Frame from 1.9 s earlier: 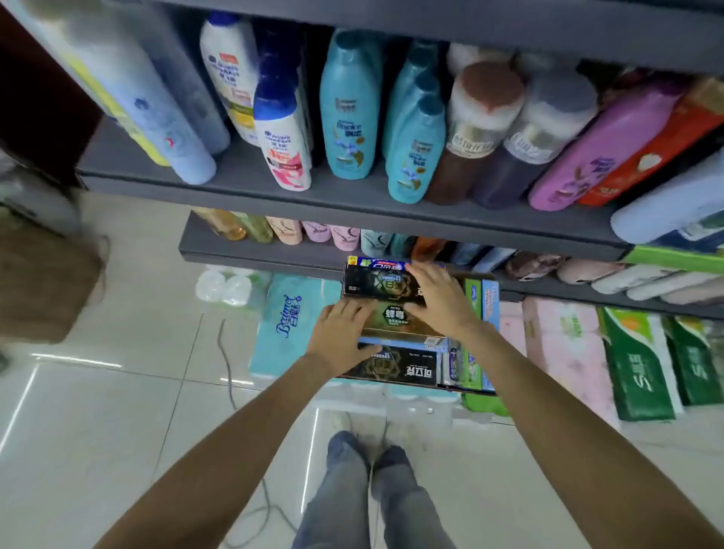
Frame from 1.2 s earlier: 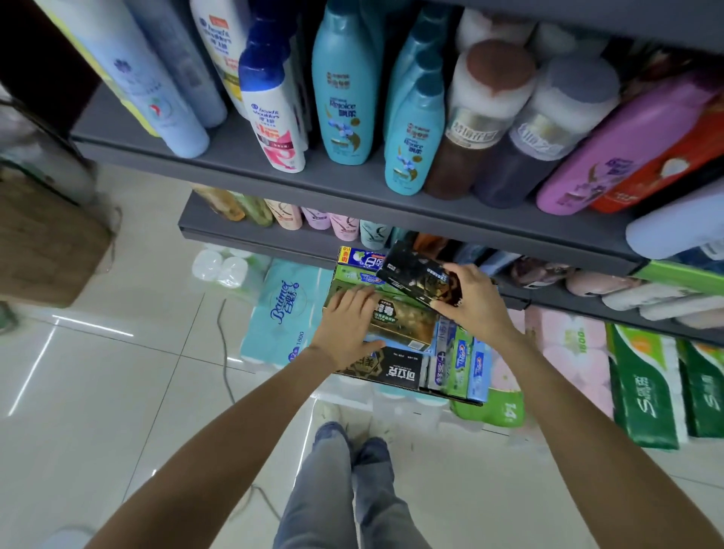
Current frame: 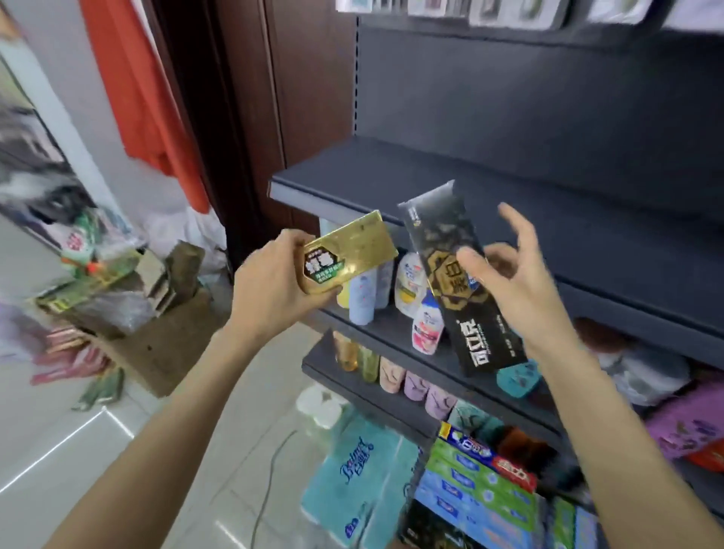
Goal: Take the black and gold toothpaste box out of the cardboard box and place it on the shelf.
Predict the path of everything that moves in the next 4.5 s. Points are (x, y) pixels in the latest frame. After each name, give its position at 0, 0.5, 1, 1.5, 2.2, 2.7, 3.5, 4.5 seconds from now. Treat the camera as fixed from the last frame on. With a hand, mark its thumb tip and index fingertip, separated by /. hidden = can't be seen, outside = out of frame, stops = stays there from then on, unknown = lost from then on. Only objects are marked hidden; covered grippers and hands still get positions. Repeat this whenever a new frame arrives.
gold toothpaste box: (339, 256) (358, 133) (374, 153) (373, 126) (387, 123) stops
black and gold toothpaste box: (458, 278) (429, 133) (425, 164) (381, 163) (385, 150) (379, 140) stops
black and gold toothpaste box: (441, 534) (441, 534) (441, 534) (441, 534) (441, 534) (441, 534) outside outside
left hand: (340, 287)/(309, 243) (366, 166)/(368, 117) (366, 155)/(381, 133) (357, 132)/(369, 115) (337, 93)/(346, 101) (366, 243)/(376, 248) outside/(458, 517) outside/(463, 525)
right hand: (459, 249)/(490, 202) (431, 120)/(502, 64) (451, 149)/(481, 137) (404, 164)/(402, 130) (404, 153)/(418, 130) (409, 286)/(404, 280) outside/(503, 548) outside

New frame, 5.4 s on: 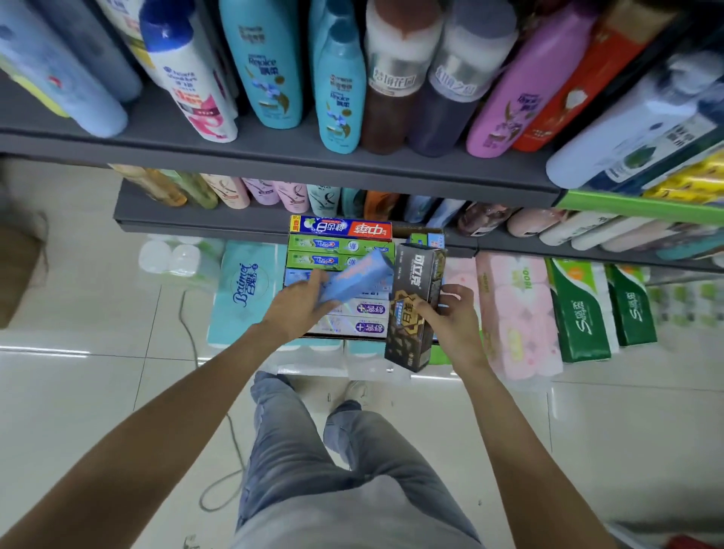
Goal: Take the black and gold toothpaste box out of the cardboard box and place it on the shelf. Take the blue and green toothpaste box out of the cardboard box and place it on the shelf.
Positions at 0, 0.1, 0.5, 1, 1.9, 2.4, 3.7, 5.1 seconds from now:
black and gold toothpaste box: (413, 308) (405, 299) (8, 58) outside outside stops
blue Crest toothpaste box: (348, 282) (314, 289) (75, 218) outside hidden outside hidden hidden
blue Crest toothpaste box: (305, 277) (305, 277) (305, 277) (305, 277) (305, 277) (305, 277) (305, 277) (324, 300)
left hand: (337, 300)/(323, 278) (318, 296)/(304, 284) (72, 215)/(74, 213) outside unknown
right hand: (414, 300)/(436, 289) (406, 290)/(422, 277) (24, 50)/outside unknown

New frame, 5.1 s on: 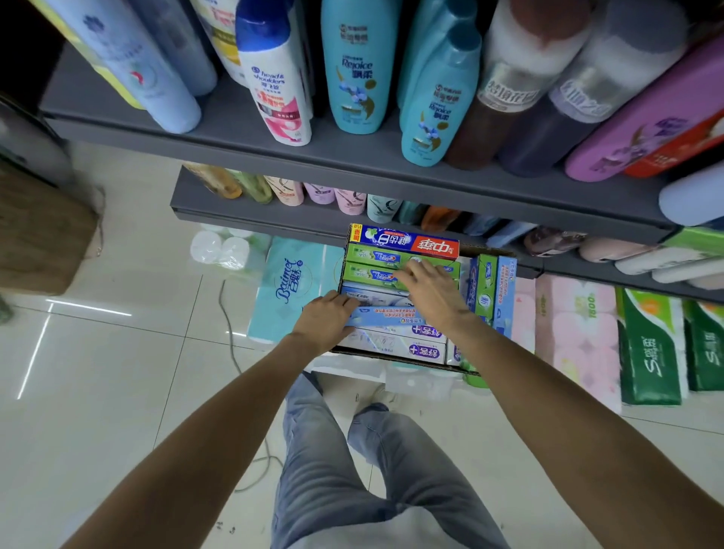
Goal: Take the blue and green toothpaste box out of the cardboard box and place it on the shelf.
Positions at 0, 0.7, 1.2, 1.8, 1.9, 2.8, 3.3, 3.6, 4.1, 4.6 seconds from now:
blue Crest toothpaste box: (379, 317) (325, 326) (311, 277) outside outside hidden outside hidden hidden hidden
blue and green Crest toothpaste box: (390, 277) (412, 301) (459, 290) hidden hidden hidden hidden hidden hidden hidden
left hand: (356, 321)/(356, 296) (302, 336)/(302, 313) (294, 308)/(276, 276) outside unknown
right hand: (427, 295)/(403, 272) (409, 292)/(409, 290) (444, 308)/(457, 283) unknown

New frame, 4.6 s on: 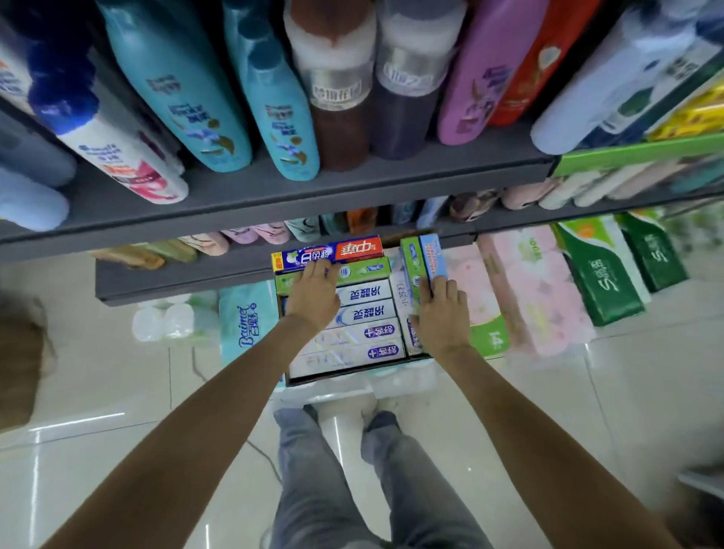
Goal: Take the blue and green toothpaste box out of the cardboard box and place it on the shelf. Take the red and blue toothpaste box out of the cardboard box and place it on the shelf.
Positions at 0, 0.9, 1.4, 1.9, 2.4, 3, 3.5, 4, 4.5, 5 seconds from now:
blue and green Crest toothpaste box: (415, 277) (401, 307) hidden outside outside stops
blue and green Crest toothpaste box: (339, 275) (267, 310) outside hidden hidden outside outside stops
red and blue toothpaste box: (328, 254) (328, 254) (328, 254) (328, 254) (328, 254) (328, 254) (328, 254) (328, 254) (332, 278) (282, 292)
left hand: (338, 289)/(337, 257) (255, 291)/(276, 300) outside unknown
right hand: (415, 329)/(431, 292) (397, 303)/(415, 294) unknown

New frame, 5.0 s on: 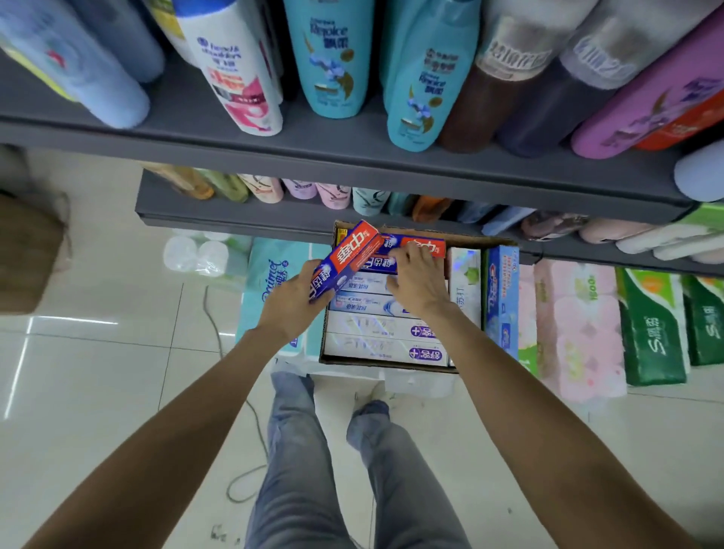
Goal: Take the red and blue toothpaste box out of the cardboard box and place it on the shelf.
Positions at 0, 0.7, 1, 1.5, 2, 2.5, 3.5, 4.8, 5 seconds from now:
red and blue toothpaste box: (339, 264) (316, 262) (319, 267) (320, 269) (307, 259) (283, 289) hidden hidden hidden
red and blue toothpaste box: (387, 263) (387, 263) (383, 263) (382, 265) (383, 261) (375, 298) hidden hidden hidden
left hand: (334, 290)/(318, 262) (318, 290)/(298, 266) (318, 295)/(300, 270) (320, 299)/(301, 273) (306, 283)/(290, 258) (285, 300)/(270, 284) unknown
right hand: (388, 276)/(392, 250) (404, 272)/(405, 249) (390, 272)/(396, 248) (387, 272)/(399, 247) (408, 286)/(407, 258) (370, 312)/(380, 280) unknown

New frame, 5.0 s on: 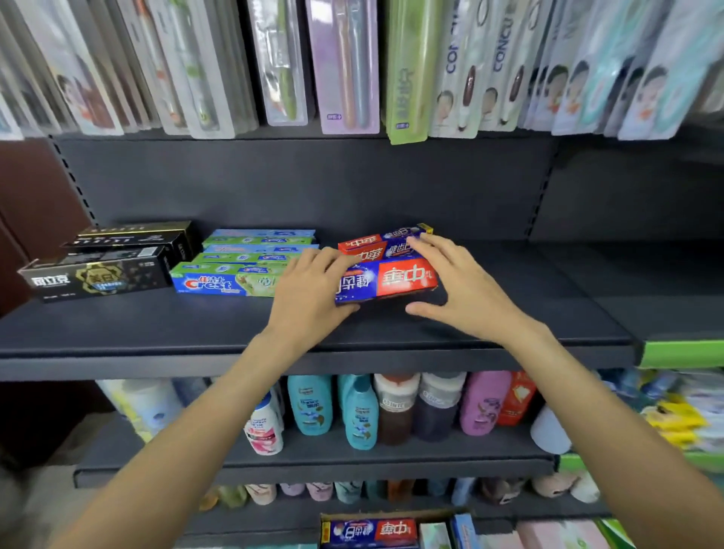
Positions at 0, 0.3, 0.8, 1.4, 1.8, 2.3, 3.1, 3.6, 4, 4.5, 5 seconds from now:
red and blue toothpaste box: (371, 280) (394, 269) (391, 264) (392, 254) stops
blue Crest toothpaste box: (464, 532) (464, 532) (464, 532) (464, 532) (464, 532) outside outside outside outside outside (448, 544)
left hand: (355, 311)/(350, 259) (399, 250)/(384, 257) (345, 269)/(350, 270) (374, 304)/(377, 305) (380, 545)/(388, 520) outside outside outside outside outside/(370, 541) outside/(283, 528)
right hand: (406, 303)/(410, 239) (406, 281)/(406, 264) (422, 271)/(407, 245) (424, 328)/(419, 318) outside/(446, 548) outside outside outside outside outside outside/(446, 523)

